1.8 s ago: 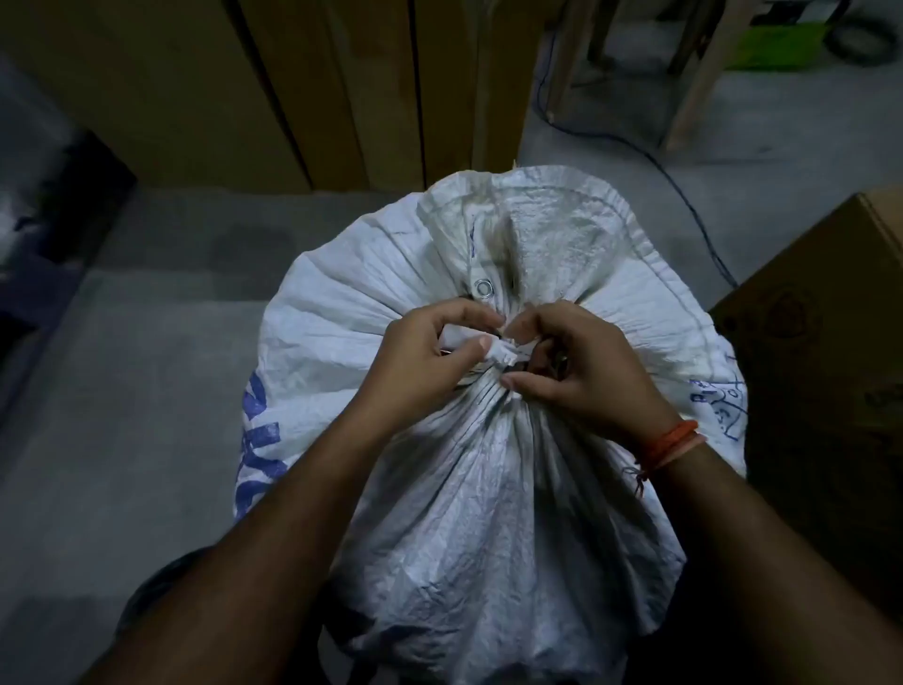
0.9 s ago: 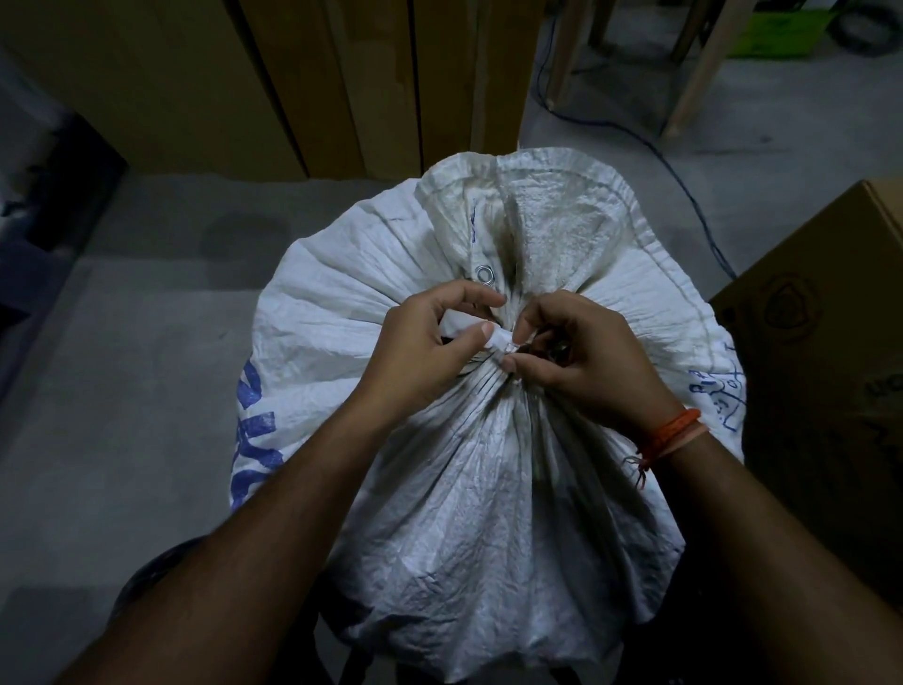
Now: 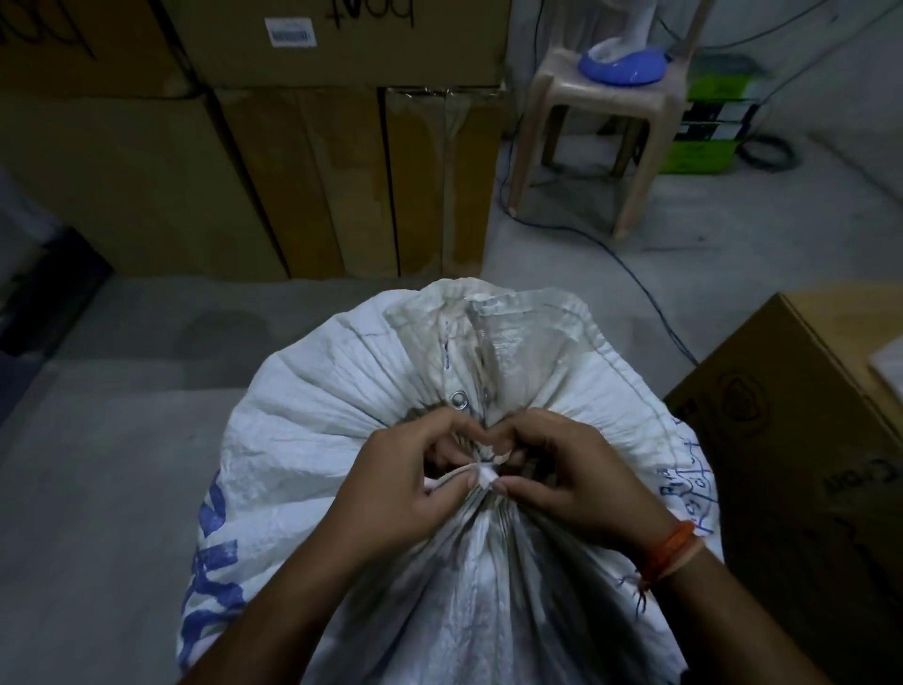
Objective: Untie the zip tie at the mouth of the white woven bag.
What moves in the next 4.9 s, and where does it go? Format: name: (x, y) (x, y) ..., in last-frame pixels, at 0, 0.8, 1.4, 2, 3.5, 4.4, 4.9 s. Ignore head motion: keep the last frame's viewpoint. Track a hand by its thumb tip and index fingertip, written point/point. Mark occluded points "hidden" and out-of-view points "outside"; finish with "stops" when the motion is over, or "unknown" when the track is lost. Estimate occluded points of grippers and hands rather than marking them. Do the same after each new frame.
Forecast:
left hand: (480, 468)/(486, 441) (463, 473)/(460, 472) (475, 444)/(490, 470) (483, 464)/(474, 454) (473, 460)/(476, 468) (469, 463)/(470, 466) (467, 466)/(465, 465)
right hand: (490, 481)/(487, 438) (466, 416)/(437, 396) (495, 502)/(508, 502) (487, 486)/(507, 476) (488, 484)/(501, 475) (485, 481)/(499, 472) (478, 481)/(493, 471)

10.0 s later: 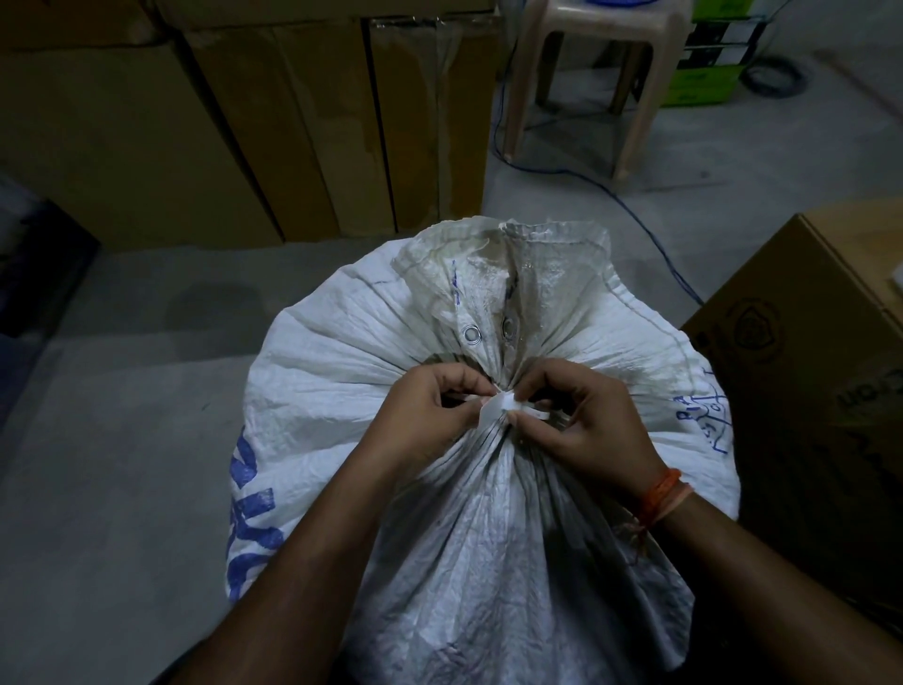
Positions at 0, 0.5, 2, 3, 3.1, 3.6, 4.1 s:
left hand: (496, 403)/(495, 402) (500, 402)/(496, 401) (505, 405)/(501, 403) (487, 397)/(490, 401) (487, 398)/(491, 402) (514, 383)/(511, 404) (501, 398)/(501, 388)

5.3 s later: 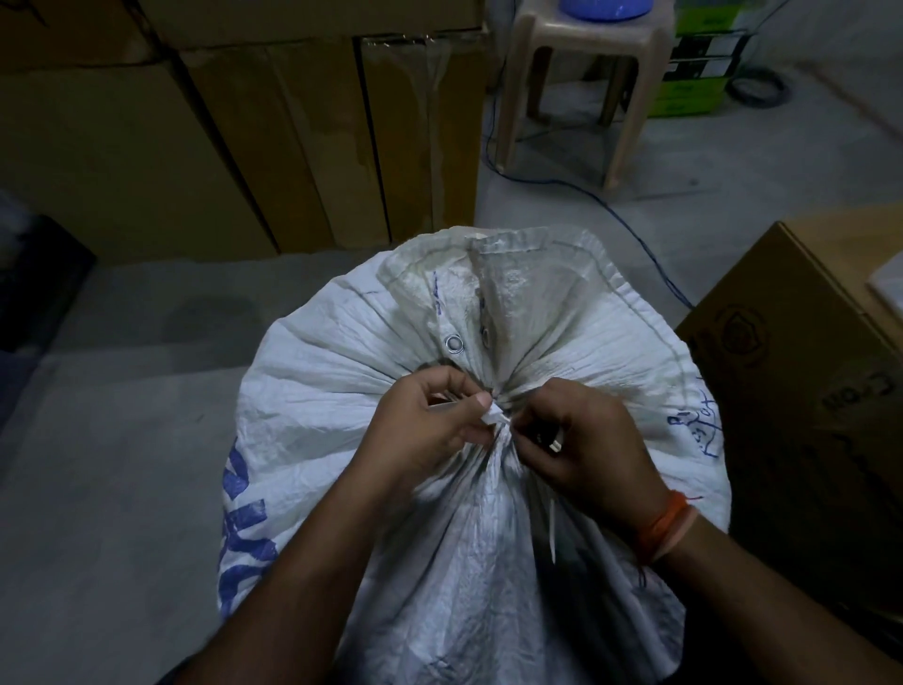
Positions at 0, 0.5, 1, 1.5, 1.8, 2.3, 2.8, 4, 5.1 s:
right hand: (518, 430)/(530, 435) (502, 428)/(516, 441) (504, 431)/(517, 438) (505, 423)/(522, 434) (505, 428)/(522, 437) (496, 425)/(514, 432) (505, 426)/(519, 430) (513, 417)/(516, 413) (523, 423)/(525, 422)

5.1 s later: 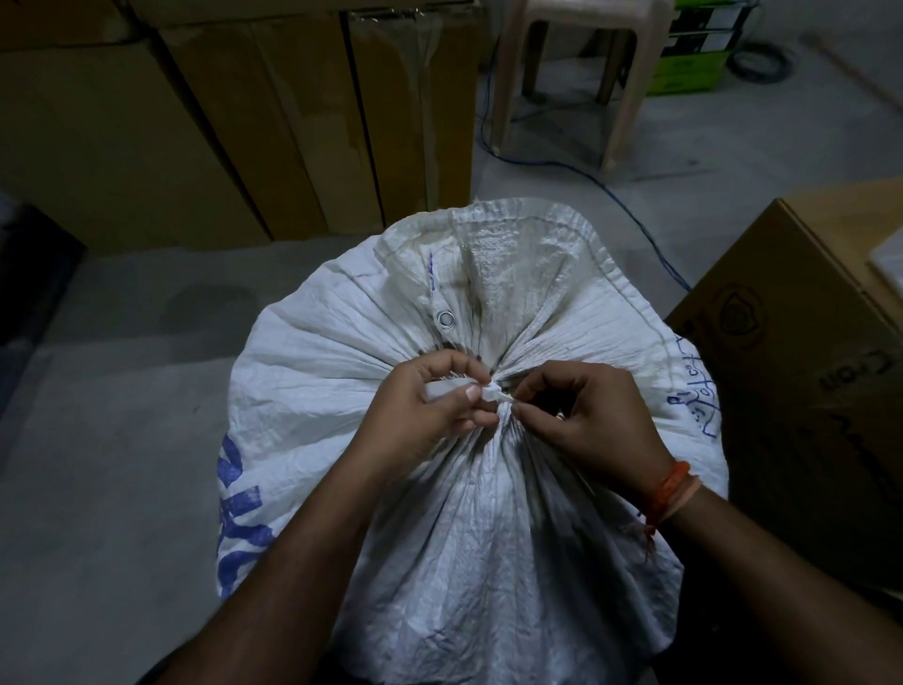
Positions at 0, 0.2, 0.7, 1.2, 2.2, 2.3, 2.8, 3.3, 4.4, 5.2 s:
right hand: (517, 408)/(519, 406) (508, 406)/(511, 406) (507, 406)/(509, 403) (517, 408)/(528, 411) (533, 413)/(538, 414) (531, 411)/(536, 412) (514, 408)/(521, 407) (519, 410)/(522, 407) (516, 408)/(517, 392) (520, 404)/(520, 395)

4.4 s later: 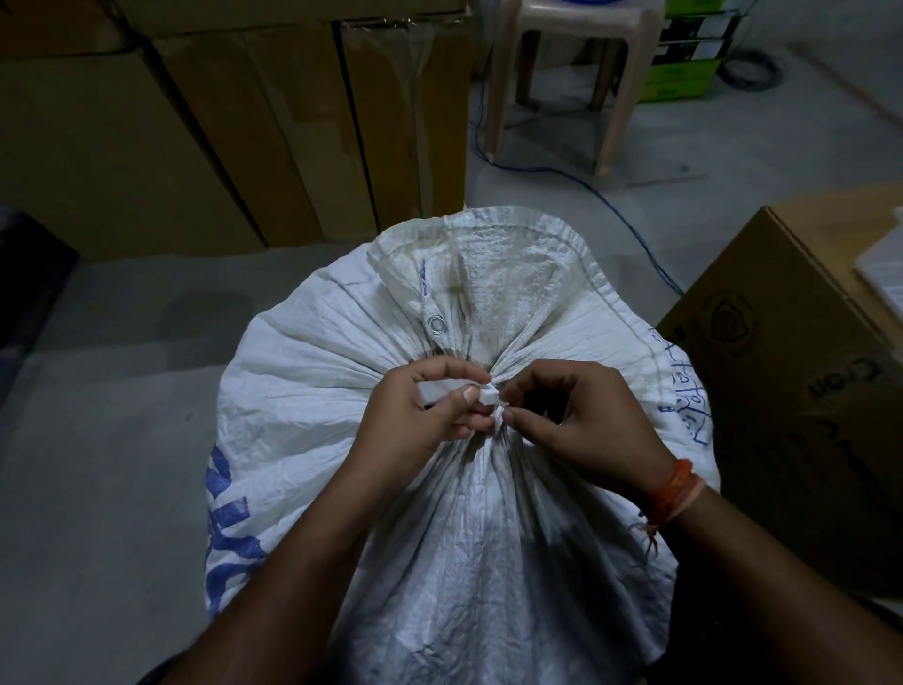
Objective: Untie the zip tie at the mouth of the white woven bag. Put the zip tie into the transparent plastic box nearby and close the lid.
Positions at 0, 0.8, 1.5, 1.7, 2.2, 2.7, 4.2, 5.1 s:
white plastic zip tie: (488, 394) (488, 394) (488, 392) (488, 393) (486, 396) (482, 403) (760, 607) (818, 466)
left hand: (477, 386)/(487, 379) (475, 384)/(486, 379) (474, 385)/(484, 379) (474, 385)/(484, 379) (472, 389)/(481, 383) (466, 417)/(474, 380) (609, 502)/(664, 464) (660, 479)/(655, 467)
right hand: (505, 417)/(505, 401) (508, 413)/(509, 404) (510, 411)/(513, 408) (506, 407)/(508, 404) (504, 408)/(505, 400) (485, 423)/(504, 390) outside (882, 596)/outside

